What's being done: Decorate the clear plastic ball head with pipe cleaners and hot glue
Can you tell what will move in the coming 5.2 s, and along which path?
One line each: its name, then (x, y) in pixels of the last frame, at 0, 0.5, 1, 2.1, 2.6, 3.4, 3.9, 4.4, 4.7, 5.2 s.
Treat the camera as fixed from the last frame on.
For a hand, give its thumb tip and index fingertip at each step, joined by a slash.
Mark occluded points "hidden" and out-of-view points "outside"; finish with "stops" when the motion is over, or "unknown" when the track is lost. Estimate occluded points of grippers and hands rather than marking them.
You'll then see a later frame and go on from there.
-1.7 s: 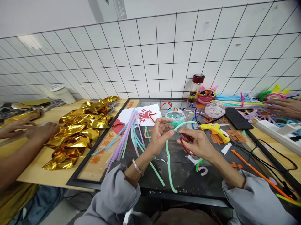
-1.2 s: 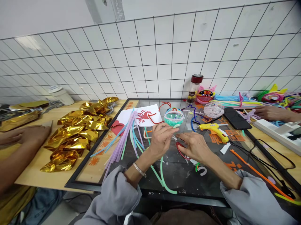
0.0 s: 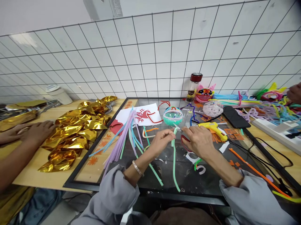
red-handled scissors: (184, 136) (185, 134) (180, 143) (179, 138) (182, 136) (192, 138) (193, 139) (193, 139) hidden hidden
long mint green pipe cleaner: (174, 160) (160, 160) (155, 153) (158, 161) stops
short mint green pipe cleaner piece: (175, 131) (174, 130) (160, 120) (168, 126) (162, 118) (161, 118) (161, 119) (167, 122) (171, 124) (177, 128)
clear plastic ball head with blue eyes: (173, 116) (173, 116) (173, 116) (173, 116) (173, 116) (173, 116) (173, 118) (178, 131) (178, 132) (178, 137)
left hand: (175, 135)/(174, 140) (171, 135)/(170, 140) (159, 124)/(159, 129) (168, 128)/(169, 130) (164, 119)/(164, 123) (164, 119)/(163, 122) (164, 118)/(162, 123) (168, 127)/(166, 130) (169, 129)/(169, 131) (171, 132)/(173, 134)
right hand: (183, 135)/(183, 130) (185, 134)/(184, 131) (183, 145)/(177, 141) (181, 140)/(177, 141) (186, 112)/(185, 116) (189, 124)/(188, 122) (177, 113)/(178, 117) (186, 135)/(187, 124) (185, 138)/(186, 123) (187, 132)/(181, 126)

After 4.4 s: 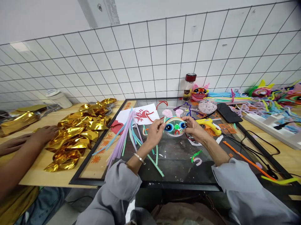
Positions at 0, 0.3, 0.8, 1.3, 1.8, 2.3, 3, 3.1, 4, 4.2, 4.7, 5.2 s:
short mint green pipe cleaner piece: (165, 119) (168, 121) (174, 124) stops
clear plastic ball head with blue eyes: (174, 126) (175, 128) (175, 132) stops
left hand: (165, 123)/(164, 127) (166, 125)/(167, 127) (169, 128)/(171, 130) (171, 129)/(172, 131) (168, 126)/(170, 131) (169, 131)/(170, 133) (169, 131)/(170, 133) (169, 131)/(170, 133) (168, 133)/(168, 135) (167, 132)/(166, 135) (170, 131)/(164, 132) (171, 131)/(164, 132)
right hand: (183, 131)/(183, 121) (182, 133)/(182, 119) (183, 127)/(178, 123) (179, 127)/(180, 127) (180, 126)/(182, 128) (182, 124)/(184, 127) (183, 122)/(185, 127) (182, 123)/(185, 127) (181, 125)/(186, 129) (181, 126)/(185, 128) (180, 127)/(185, 126) (179, 127)/(186, 130)

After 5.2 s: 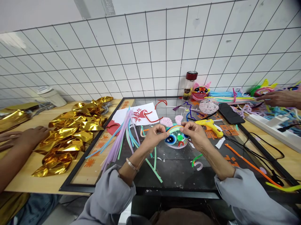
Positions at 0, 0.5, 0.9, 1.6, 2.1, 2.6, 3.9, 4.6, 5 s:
short mint green pipe cleaner piece: (174, 126) (175, 127) (175, 127) (176, 127) (176, 127) (176, 126) (173, 125) (154, 123) hidden
left hand: (170, 134)/(163, 134) (169, 134)/(174, 132) (168, 134)/(176, 131) (167, 134)/(175, 131) (167, 134)/(175, 132) (167, 133)/(171, 131) (166, 127)/(163, 131) (149, 123)/(150, 121) (163, 125)/(158, 118)
right hand: (179, 129)/(186, 132) (179, 130)/(185, 132) (178, 129)/(185, 132) (183, 130)/(186, 131) (183, 131)/(187, 132) (183, 130)/(186, 130) (187, 123)/(187, 128) stops

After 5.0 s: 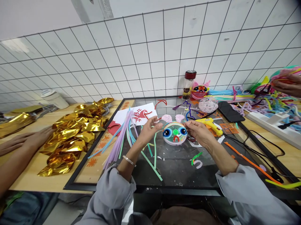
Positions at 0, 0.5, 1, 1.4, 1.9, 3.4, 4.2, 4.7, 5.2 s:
clear plastic ball head with blue eyes: (174, 134) (173, 133) (173, 133) (170, 129) (170, 129) (167, 129) stops
yellow hot glue gun: (211, 125) (211, 125) (211, 125) (206, 122) (206, 122) (185, 116) (182, 118) (188, 115) (188, 115)
left hand: (162, 124)/(158, 117) (176, 141)/(169, 122) (176, 142)/(169, 128) (174, 137)/(163, 122) (174, 138)/(160, 121) stops
right hand: (185, 123)/(186, 127) (185, 123)/(185, 127) (188, 120)/(188, 124) (204, 125)/(212, 123) (206, 125)/(213, 124) (191, 119)/(191, 117) (191, 120)/(189, 117) (197, 119)/(194, 116) (197, 120)/(194, 119)

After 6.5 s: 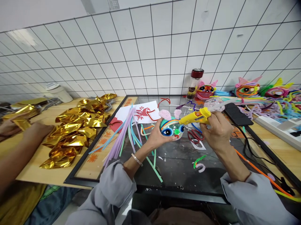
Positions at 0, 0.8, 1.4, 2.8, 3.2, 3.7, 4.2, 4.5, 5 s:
yellow hot glue gun: (195, 116) (187, 121) (195, 117) (197, 116) (199, 116) stops
right hand: (205, 121)/(202, 117) (197, 124)/(193, 122) (205, 121)/(202, 118) (207, 121)/(204, 119) (210, 122)/(206, 119) stops

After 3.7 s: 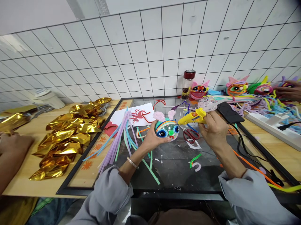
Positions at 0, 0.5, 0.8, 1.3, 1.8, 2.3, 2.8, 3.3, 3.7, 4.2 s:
yellow hot glue gun: (193, 116) (192, 117) (192, 117) (193, 117) (192, 117) (191, 117) (191, 119) (184, 124) (187, 122) (190, 120)
left hand: (172, 139)/(159, 120) (173, 140)/(158, 120) (172, 139)/(158, 120) (172, 139)/(159, 120) (173, 140)/(159, 120) (174, 141)/(161, 120) (174, 142)/(161, 121) stops
right hand: (203, 121)/(199, 119) (203, 121)/(199, 121) (203, 120)/(198, 120) (204, 120)/(200, 119) (203, 121)/(198, 119) (202, 122)/(197, 119) (201, 123)/(195, 120) (193, 125)/(189, 123) (197, 124)/(192, 122) (200, 123)/(194, 121)

